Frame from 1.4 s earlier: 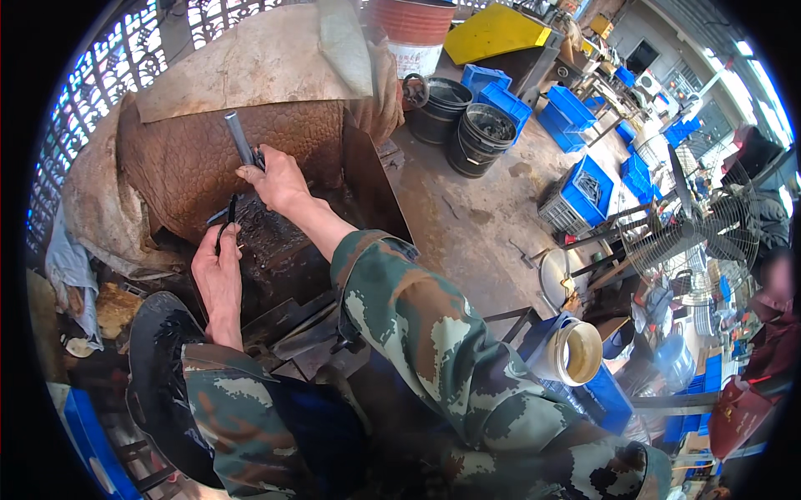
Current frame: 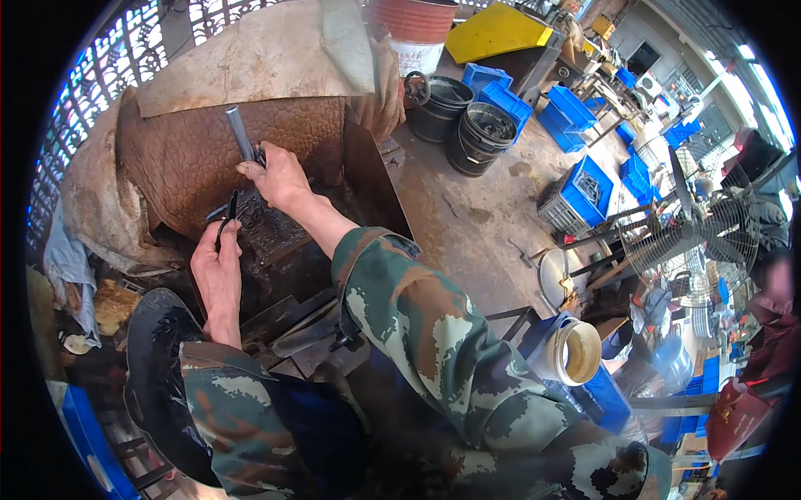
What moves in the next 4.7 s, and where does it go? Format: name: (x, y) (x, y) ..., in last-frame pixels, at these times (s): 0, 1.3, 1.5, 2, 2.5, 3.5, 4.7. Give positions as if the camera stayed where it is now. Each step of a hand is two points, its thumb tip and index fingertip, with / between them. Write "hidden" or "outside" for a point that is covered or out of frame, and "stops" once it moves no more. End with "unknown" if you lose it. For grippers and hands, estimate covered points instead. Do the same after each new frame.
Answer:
hinged metal clamp with pipe handle: (248, 152) (257, 156) (262, 165) (260, 170) (257, 167) (263, 151) (313, 277)
few dark metal blanks: (229, 212) (263, 201) (366, 283) (443, 479) (453, 477) (262, 150) (225, 206)
bunch of bright-tipped metal blanks: (260, 156) (271, 151) (280, 147) (279, 150) (275, 147) (281, 146) (322, 270)
left hand: (230, 224)/(238, 227) (265, 223)/(272, 210) (370, 307)/(379, 289) outside/(483, 498) outside/(499, 495) (271, 172)/(289, 162) (230, 211)/(230, 215)
right hand: (242, 165)/(257, 159) (245, 162)/(259, 156) (251, 157)/(264, 161) (250, 161)/(263, 165) (248, 158)/(262, 166) (263, 163)/(269, 153) (317, 288)/(301, 275)

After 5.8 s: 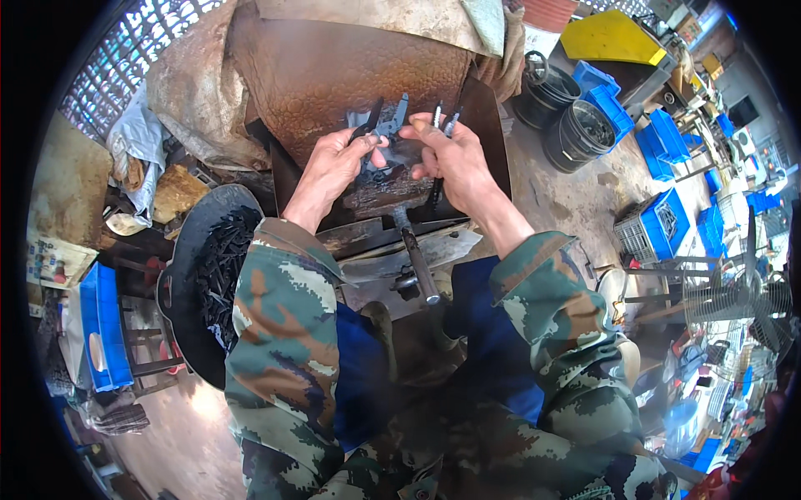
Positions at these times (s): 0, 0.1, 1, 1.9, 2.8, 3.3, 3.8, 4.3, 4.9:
hinged metal clamp with pipe handle: (407, 235) (407, 235) (407, 235) (407, 235) (410, 143) (391, 72) (392, 72) (380, 102) (378, 100)
few dark metal blanks: (368, 125) (374, 124) (371, 170) (362, 168) hidden hidden hidden hidden hidden
bunch of bright-tipped metal blanks: (442, 147) (436, 147) (449, 154) (451, 189) (440, 135) (415, 63) (413, 61) (407, 101) (406, 101)
curved flat metal blank: (392, 127) (396, 128) (413, 150) hidden hidden hidden hidden hidden hidden
left hand: (375, 139)/(385, 144) (382, 138)/(392, 145) (352, 179)/(362, 169) (334, 163)/(329, 164) (367, 112)/(359, 106) (383, 100)/(377, 97) (348, 109)/(349, 117) (220, 320)/(213, 307) (195, 307)/(193, 303)
right hand: (419, 125)/(413, 125) (409, 122)/(406, 121) (428, 122)/(420, 130) (426, 194)/(427, 190) (398, 141)/(400, 131) (383, 68)/(386, 67) (381, 71)/(383, 73) (374, 68)/(381, 71) (370, 69)/(377, 71)

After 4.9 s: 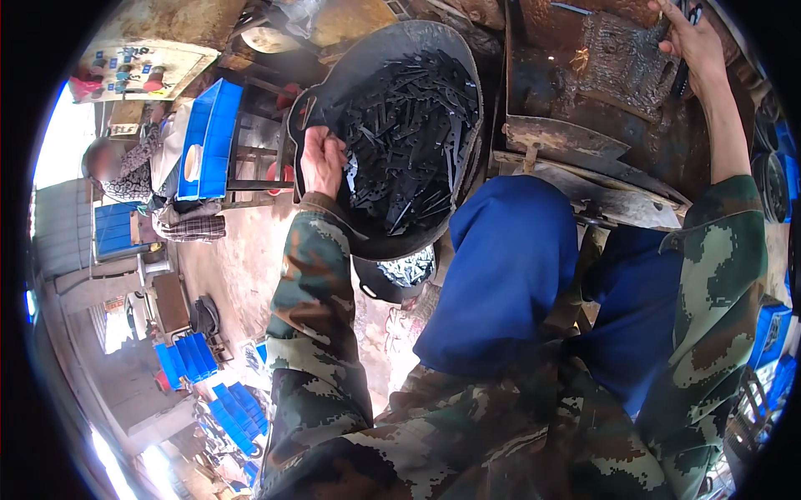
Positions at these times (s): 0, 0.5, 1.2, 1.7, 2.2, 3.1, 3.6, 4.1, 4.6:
hinged metal clamp with pipe handle: (660, 27) (658, 28) (658, 28) (661, 29) (659, 29) (649, 43) (652, 39) (660, 26) (662, 9)
bunch of bright-tipped metal blanks: (686, 50) (684, 51) (683, 51) (685, 53) (682, 53) (674, 70) (673, 69) (677, 17) (663, 9)
handful of dark metal blanks: (340, 152) (351, 127) (328, 124) (352, 119) (345, 123) (389, 185) (396, 179) (452, 59) outside
left hand: (333, 139)/(332, 134) (359, 128)/(337, 126) (330, 129)/(334, 132) (365, 126)/(346, 119) (346, 131)/(346, 124) (397, 184)/(402, 177) (387, 173)/(410, 189) (431, 46)/(471, 82) outside
right hand: outside/(662, 0) outside/(663, 5) outside/(661, 9) outside/(666, 8) outside/(663, 8) outside/(658, 3) outside/(655, 7) outside/(652, 6) outside/(641, 1)

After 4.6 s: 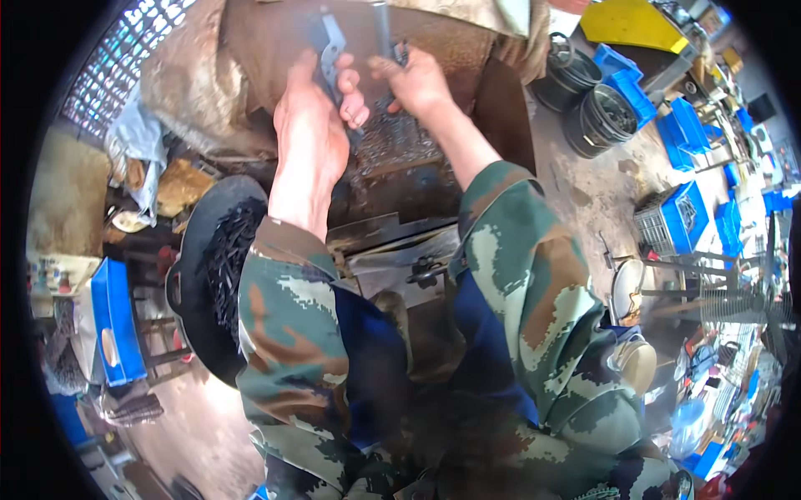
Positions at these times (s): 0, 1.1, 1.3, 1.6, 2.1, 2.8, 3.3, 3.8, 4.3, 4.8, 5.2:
hinged metal clamp with pipe handle: (388, 62) (385, 58) (379, 57) (377, 77) (434, 207) (427, 237) stops
bunch of bright-tipped metal blanks: (400, 55) (394, 58) (387, 59) (384, 74) (440, 199) (445, 189) (453, 144) (471, 142) (486, 152) stops
handful of dark metal blanks: (334, 65) (330, 80) (318, 79) (278, 86) (337, 104) (352, 137) (386, 114) (356, 120) (374, 137) (371, 151) (376, 149)
curved flat metal blank: hidden hidden hidden hidden hidden hidden (419, 120) (433, 139) (447, 138) (462, 144) hidden
left hand: (310, 54)/(348, 62) (318, 81)/(340, 94) (316, 85)/(330, 95) (296, 92)/(306, 87) (348, 117)/(352, 126) (356, 150)/(353, 150) (397, 131)/(403, 138) (356, 139)/(365, 143) (369, 151)/(369, 147) (361, 167)/(369, 164) (366, 163)/(373, 159)
right hand: (368, 61)/(383, 61) (371, 63)/(383, 69) (366, 64)/(378, 66) (359, 81)/(371, 82) (428, 217)/(415, 197) (428, 208)/(423, 203) (422, 118)/(415, 118) (438, 120)/(438, 132) (472, 106)/(464, 119) (492, 104)/(475, 118) (482, 106)/(474, 118)

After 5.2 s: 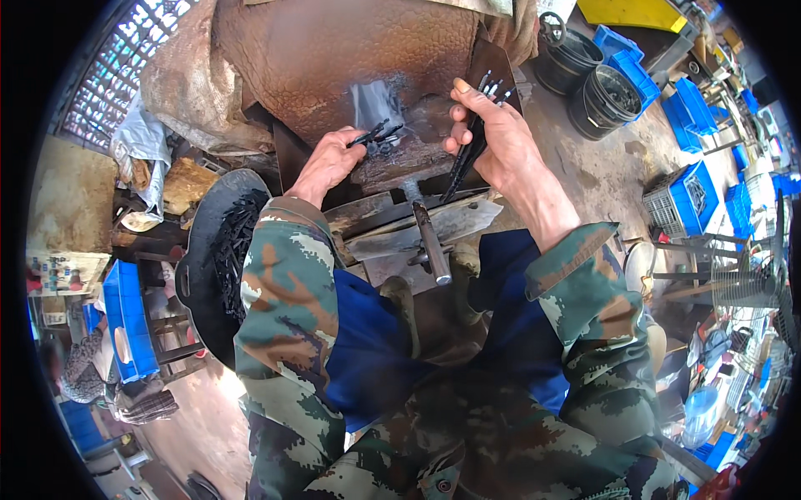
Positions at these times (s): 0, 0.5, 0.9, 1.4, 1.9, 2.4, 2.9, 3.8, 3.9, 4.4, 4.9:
hinged metal clamp with pipe handle: (419, 212) (419, 212) (419, 212) (420, 213) (410, 137) (385, 62) (376, 57) stops
bunch of bright-tipped metal blanks: (476, 131) (476, 135) (460, 126) (442, 229) (441, 130) (412, 52) (399, 51) stops
handful of dark metal blanks: (370, 136) (373, 140) (346, 124) (337, 123) (319, 92) (323, 96) (310, 96) (310, 95) (312, 95) (317, 94) (319, 93)
left hand: (361, 150)/(369, 146) (365, 152)/(373, 145) (347, 134)/(345, 138) (336, 137)/(336, 145) (323, 99)/(327, 103) (330, 102)/(329, 111) (311, 108)/(312, 114) (312, 107)/(314, 111) (313, 106)/(315, 111) (318, 107)/(319, 111) (321, 106)/(320, 111)
right hand: (463, 85)/(458, 97) (459, 99)/(452, 105) (428, 139)/(437, 148) (448, 237)/(421, 225) (404, 150)/(408, 134) (376, 55)/(390, 55) (360, 53)/(386, 43) (359, 50)/(379, 51) stops

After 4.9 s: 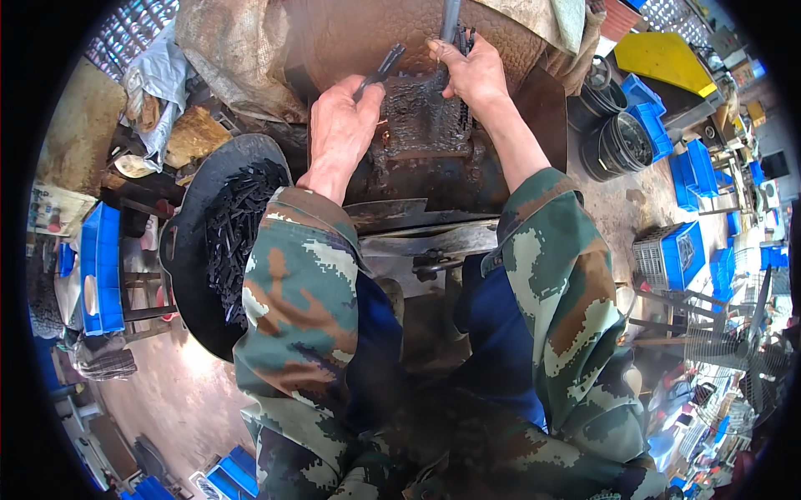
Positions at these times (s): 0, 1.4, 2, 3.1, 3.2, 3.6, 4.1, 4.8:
handful of dark metal blanks: (377, 74) (385, 77) (388, 79) (393, 83) (395, 83) stops
left hand: (377, 88)/(371, 93) (384, 91)/(379, 95) (386, 93)/(381, 96) (390, 96)/(385, 97) (392, 95)/(386, 95) stops
right hand: (429, 43)/(445, 51) (428, 44)/(445, 51) (430, 46)/(446, 52) (431, 49)/(447, 53) (430, 50)/(446, 53) (430, 52)/(448, 50) (431, 51)/(454, 48) (434, 51)/(467, 42)

